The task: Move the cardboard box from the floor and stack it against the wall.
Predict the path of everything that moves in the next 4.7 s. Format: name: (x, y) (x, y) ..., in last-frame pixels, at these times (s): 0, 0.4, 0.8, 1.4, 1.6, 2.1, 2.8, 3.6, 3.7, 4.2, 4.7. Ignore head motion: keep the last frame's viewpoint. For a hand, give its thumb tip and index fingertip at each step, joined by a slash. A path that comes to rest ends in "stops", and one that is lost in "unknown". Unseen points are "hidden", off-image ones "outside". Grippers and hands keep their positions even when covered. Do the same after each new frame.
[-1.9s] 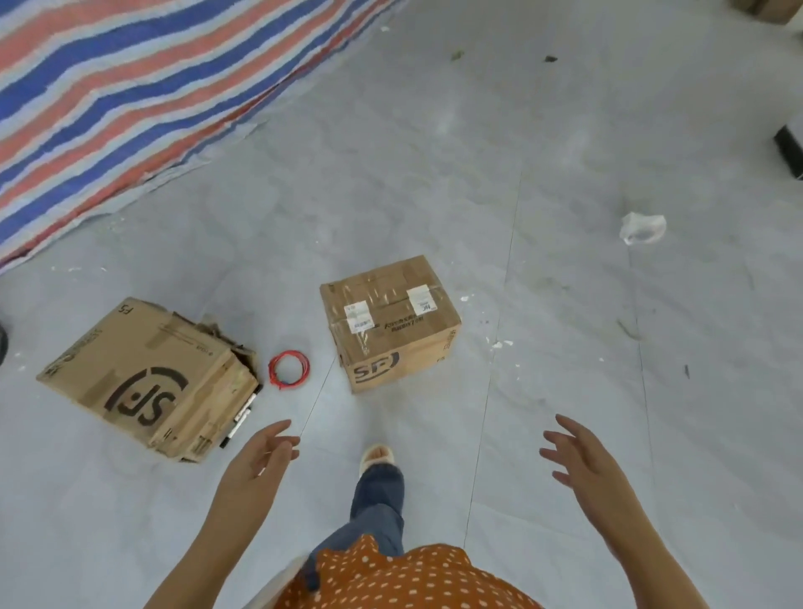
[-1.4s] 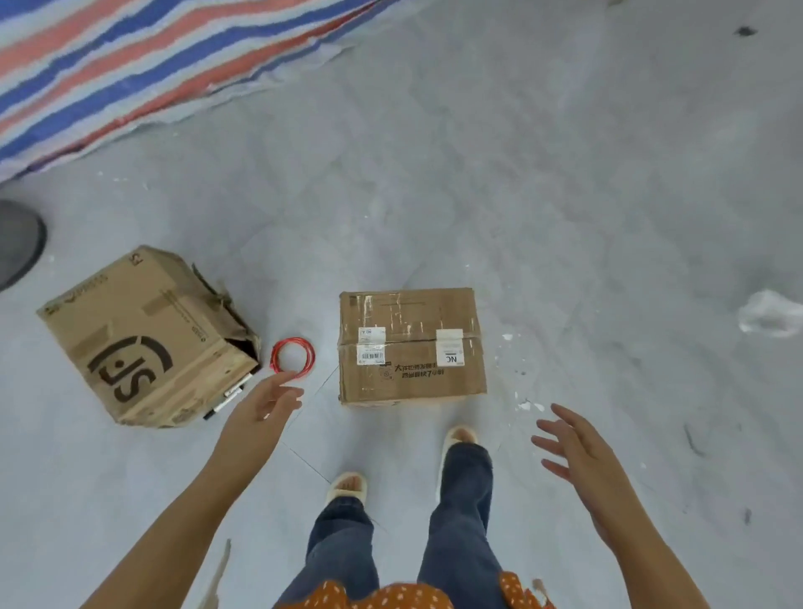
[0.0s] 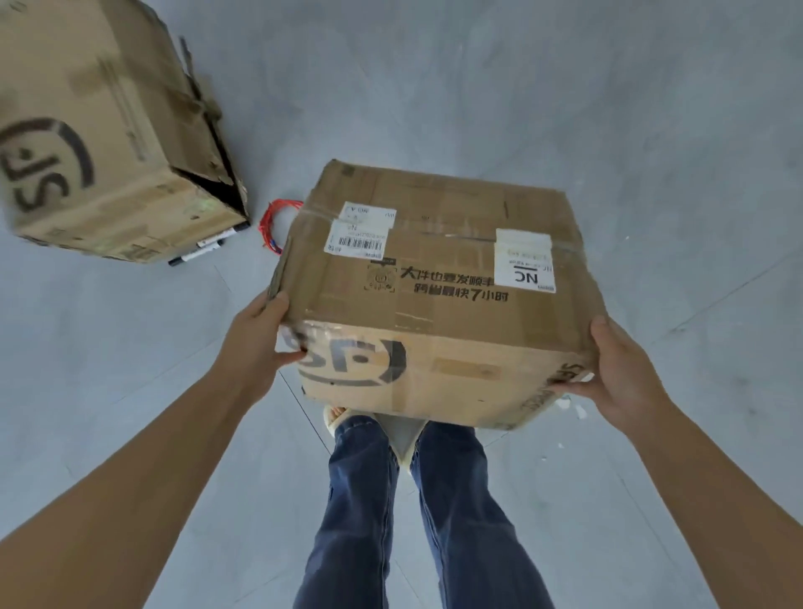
cardboard box with two white shipping labels: (433, 291) (317, 208) outside outside hidden hidden outside hidden hidden hidden hidden
left hand: (283, 294)/(296, 283) outside unknown
right hand: (596, 317)/(576, 306) (765, 242)/(680, 202) unknown

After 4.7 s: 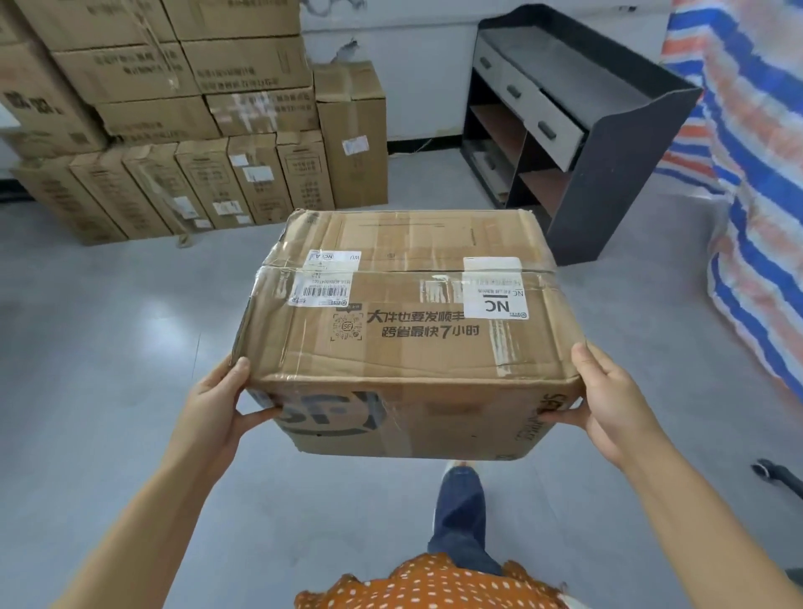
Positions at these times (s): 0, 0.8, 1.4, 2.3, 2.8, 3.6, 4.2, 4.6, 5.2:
cardboard box with two white shipping labels: (408, 331) (389, 162) (381, 71) (368, 45) (348, 43) (346, 38) (343, 37) (343, 37) hidden
left hand: (246, 358)/(263, 343) (306, 127)/(314, 118) (310, 23)/(316, 18) outside outside outside outside (345, 11)/(351, 9) (313, 72)/(318, 63)
right hand: (575, 343)/(546, 336) (476, 99)/(462, 94) (446, 8)/(436, 5) outside outside outside outside/(390, 0) (372, 20)/(385, 26) (260, 100)/(269, 94)

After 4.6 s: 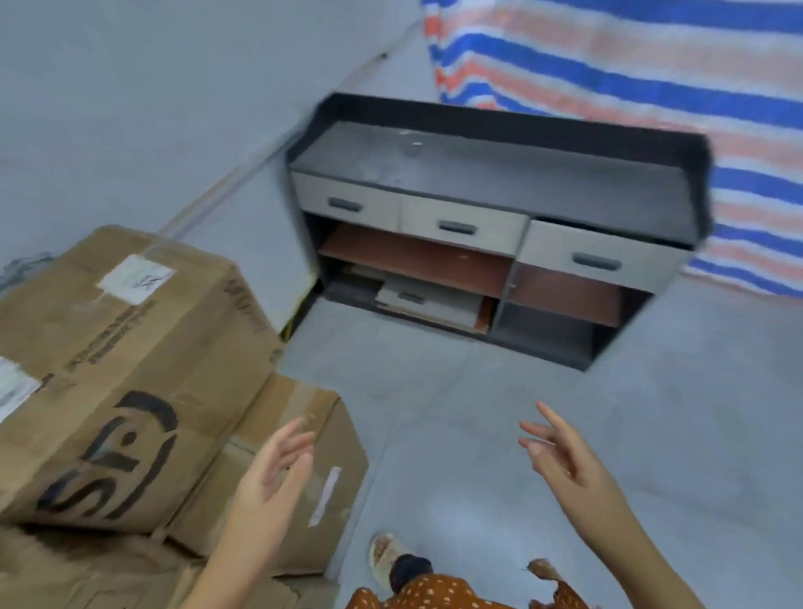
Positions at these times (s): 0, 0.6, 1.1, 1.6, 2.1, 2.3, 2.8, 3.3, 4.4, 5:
left hand: (311, 443)/(310, 414) outside outside outside unknown
right hand: (524, 437)/(533, 403) outside unknown

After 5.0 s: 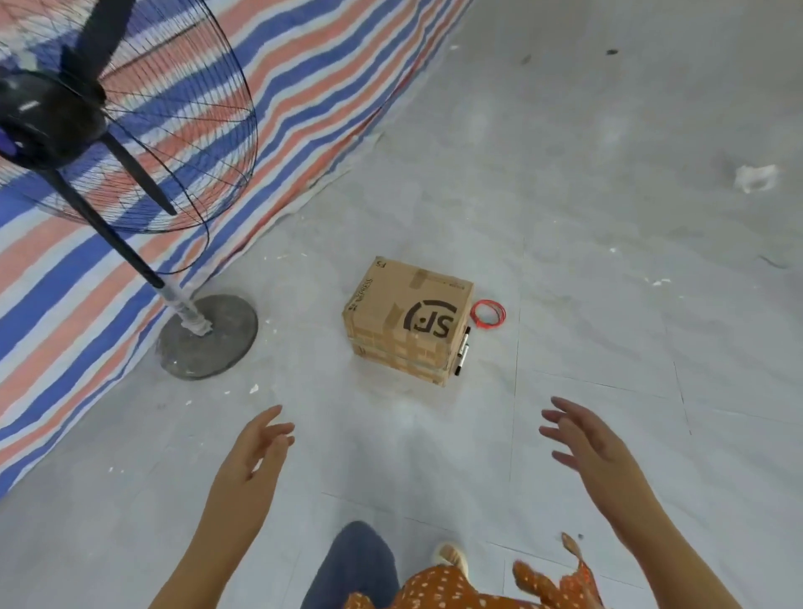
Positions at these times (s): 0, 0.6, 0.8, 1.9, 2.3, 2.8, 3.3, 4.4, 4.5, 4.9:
worn, heavily taped cardboard box with SF logo: (409, 319) (409, 319) (409, 319) (411, 299) (405, 253) (408, 199) (416, 234) outside outside outside
left hand: (280, 431)/(286, 407) (322, 250)/(327, 245) (335, 248)/(336, 251) (351, 281)/(354, 285) (332, 226)/(333, 233) (319, 162)/(316, 159) (355, 234)/(344, 230) unknown
right hand: (563, 418)/(549, 397) (495, 290)/(494, 290) (477, 284)/(476, 288) (461, 298)/(458, 298) (468, 224)/(463, 223) (492, 159)/(481, 152) (504, 155)/(487, 152) outside outside outside

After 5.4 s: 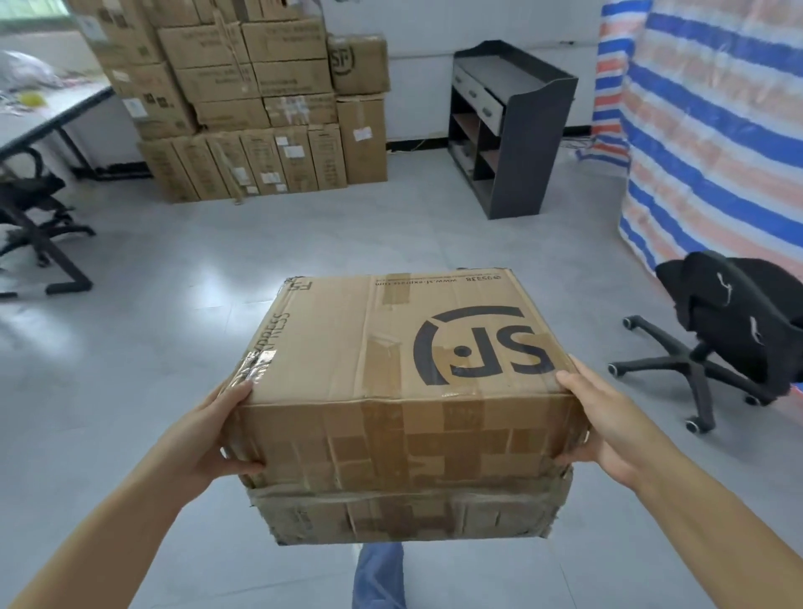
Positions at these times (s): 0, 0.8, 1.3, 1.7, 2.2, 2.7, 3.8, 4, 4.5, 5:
worn, heavily taped cardboard box with SF logo: (404, 399) (368, 218) (370, 159) (339, 125) (358, 96) (366, 76) outside outside outside outside
left hand: (253, 385)/(261, 376) (286, 213)/(289, 214) (305, 164)/(305, 165) (284, 124)/(284, 127) (313, 95)/(313, 97) (328, 80)/(328, 83) outside outside outside outside
right hand: (563, 370)/(546, 352) (450, 200)/(446, 197) (429, 142)/(431, 143) (394, 116)/(391, 114) (401, 87)/(399, 87) (402, 67)/(397, 61) outside outside outside outside

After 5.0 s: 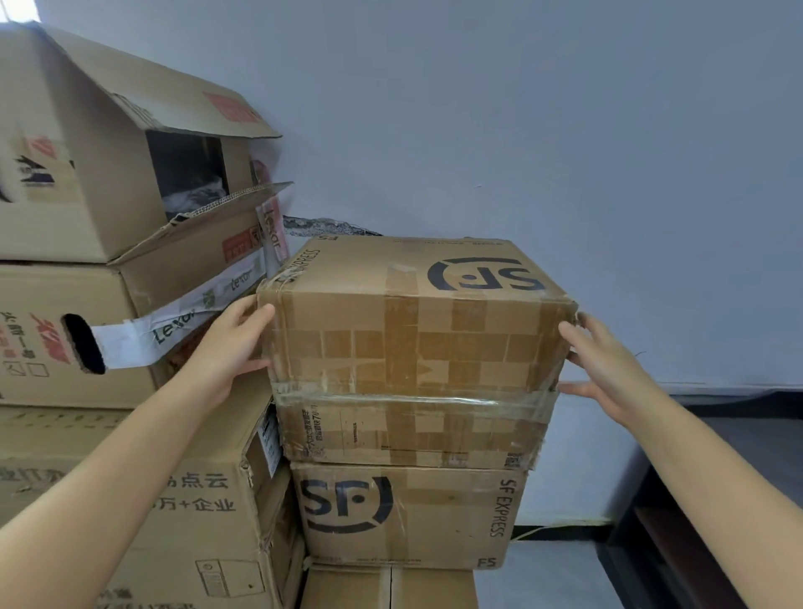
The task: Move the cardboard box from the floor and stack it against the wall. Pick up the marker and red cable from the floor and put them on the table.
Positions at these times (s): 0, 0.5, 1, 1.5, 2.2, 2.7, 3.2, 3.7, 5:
worn, heavily taped cardboard box with SF logo: (414, 352) (432, 368) (432, 368) (432, 368) hidden hidden hidden hidden hidden
left hand: (269, 302)/(267, 292) (316, 559)/(331, 514) outside outside unknown
right hand: (561, 320)/(567, 309) (526, 588)/(524, 510) outside outside unknown

